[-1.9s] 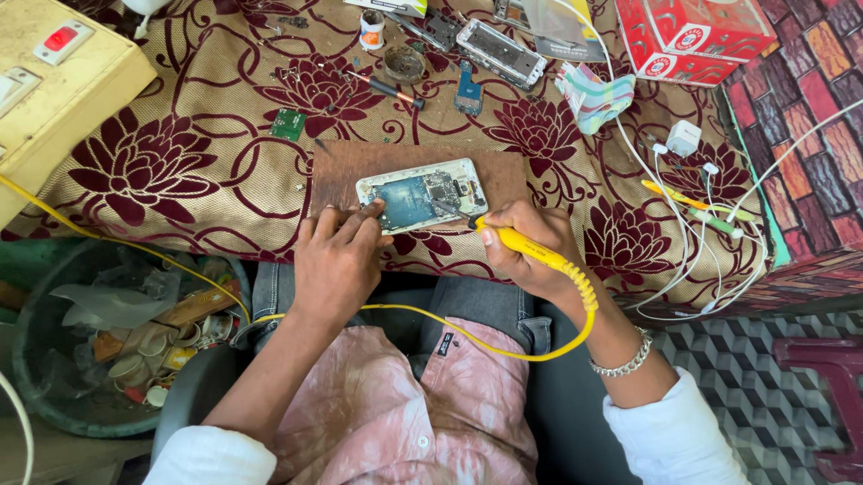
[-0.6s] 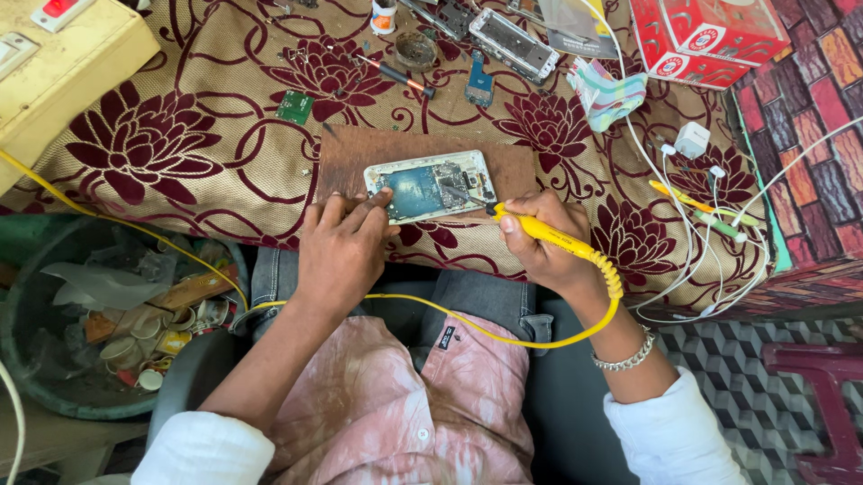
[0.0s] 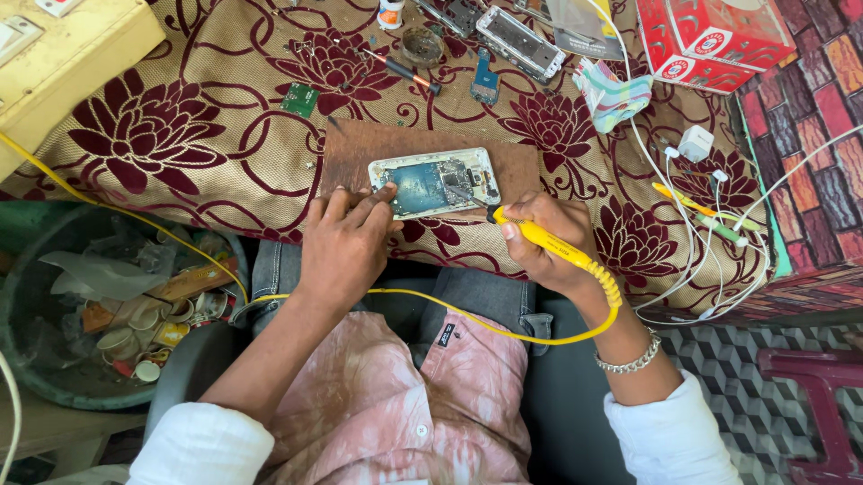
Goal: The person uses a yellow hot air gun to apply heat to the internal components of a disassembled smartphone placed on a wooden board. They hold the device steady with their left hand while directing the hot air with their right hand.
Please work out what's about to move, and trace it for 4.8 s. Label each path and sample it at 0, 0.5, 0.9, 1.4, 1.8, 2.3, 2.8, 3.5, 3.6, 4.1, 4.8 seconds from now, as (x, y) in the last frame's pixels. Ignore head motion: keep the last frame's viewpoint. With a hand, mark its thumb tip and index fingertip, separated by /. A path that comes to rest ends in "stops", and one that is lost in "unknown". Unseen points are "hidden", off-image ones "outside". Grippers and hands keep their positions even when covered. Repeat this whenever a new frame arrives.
yellow soldering iron: (531, 232) (546, 212) (554, 210) (549, 213) (543, 220) (541, 217) (552, 215) (550, 210) (548, 211) (542, 221) (543, 218)
right hand: (505, 222)/(519, 214) (522, 201)/(528, 199) (533, 199)/(536, 198) (529, 201)/(534, 202) (517, 210)/(524, 207) (517, 205)/(526, 203) (531, 202)/(537, 202) (530, 201)/(537, 202) (530, 202)/(536, 204) (521, 207)/(532, 211) (523, 206)/(531, 205)

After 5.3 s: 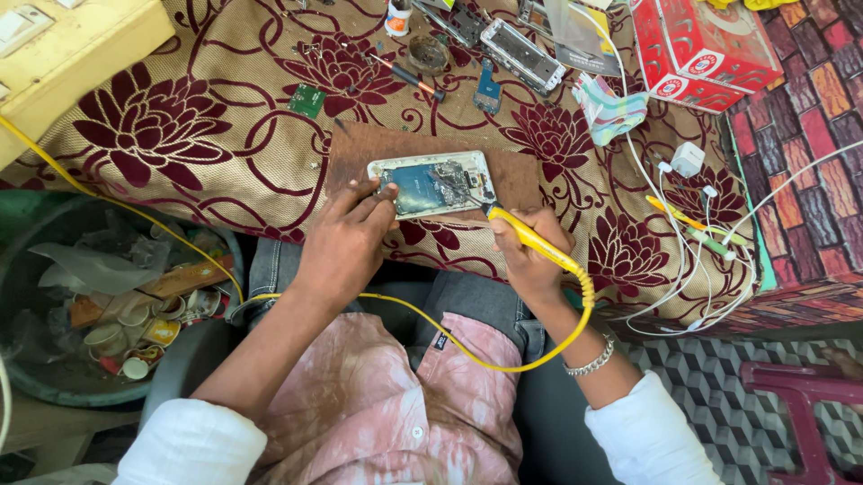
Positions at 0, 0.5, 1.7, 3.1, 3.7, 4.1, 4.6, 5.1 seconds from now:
yellow soldering iron: (519, 230) (554, 224) (548, 232) (548, 234) (554, 220) (561, 215) (557, 213) (552, 216)
right hand: (499, 222)/(515, 224) (540, 206)/(547, 216) (535, 211)/(541, 228) (534, 212)/(542, 230) (546, 201)/(550, 222) (553, 196)/(556, 216) (549, 194)/(552, 215) (542, 197)/(548, 217)

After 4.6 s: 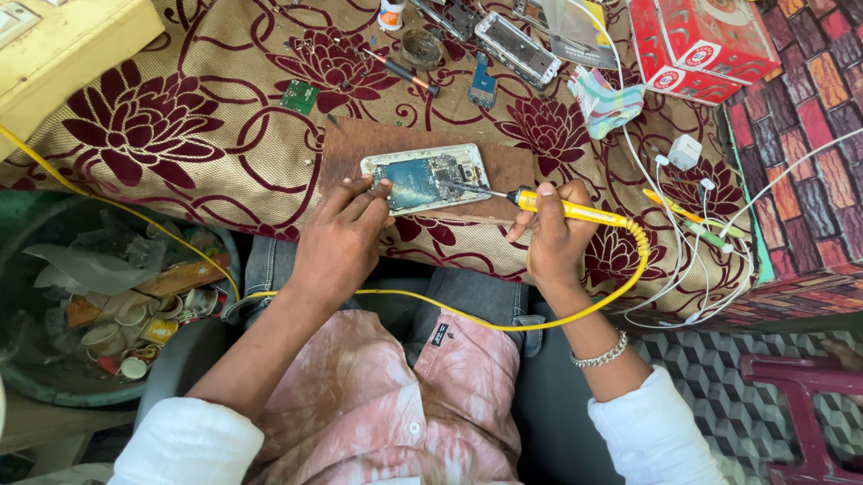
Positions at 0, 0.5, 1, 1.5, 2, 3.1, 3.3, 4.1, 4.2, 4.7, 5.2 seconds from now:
yellow soldering iron: (554, 206) (550, 209) (549, 206) (553, 205) (548, 205) (548, 202) (547, 203) (539, 211) stops
right hand: (546, 187)/(550, 207) (539, 190)/(545, 210) (540, 186)/(543, 204) (542, 187)/(547, 205) (538, 186)/(543, 204) (538, 184)/(543, 200) (536, 187)/(543, 200) (525, 193)/(534, 207) (524, 193)/(534, 208) (521, 197)/(530, 209) (519, 207)/(531, 209)

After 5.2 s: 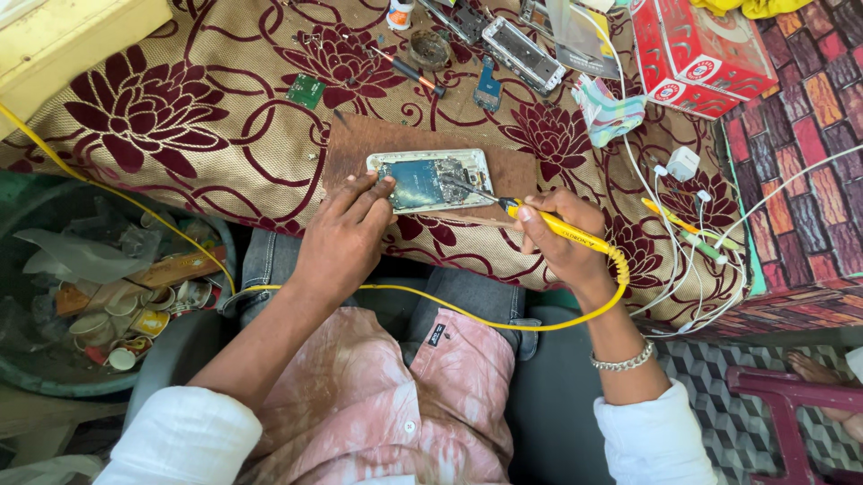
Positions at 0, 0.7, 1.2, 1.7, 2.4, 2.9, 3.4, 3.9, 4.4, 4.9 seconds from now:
yellow soldering iron: (542, 221) (546, 222) (516, 248) (496, 262) (547, 211) stops
right hand: (524, 213)/(535, 216) (523, 230)/(528, 212) (494, 244)/(501, 229) (484, 262)/(486, 246) (538, 206)/(540, 208) (540, 202)/(540, 206) (538, 204)/(540, 208) (547, 198)/(547, 202) stops

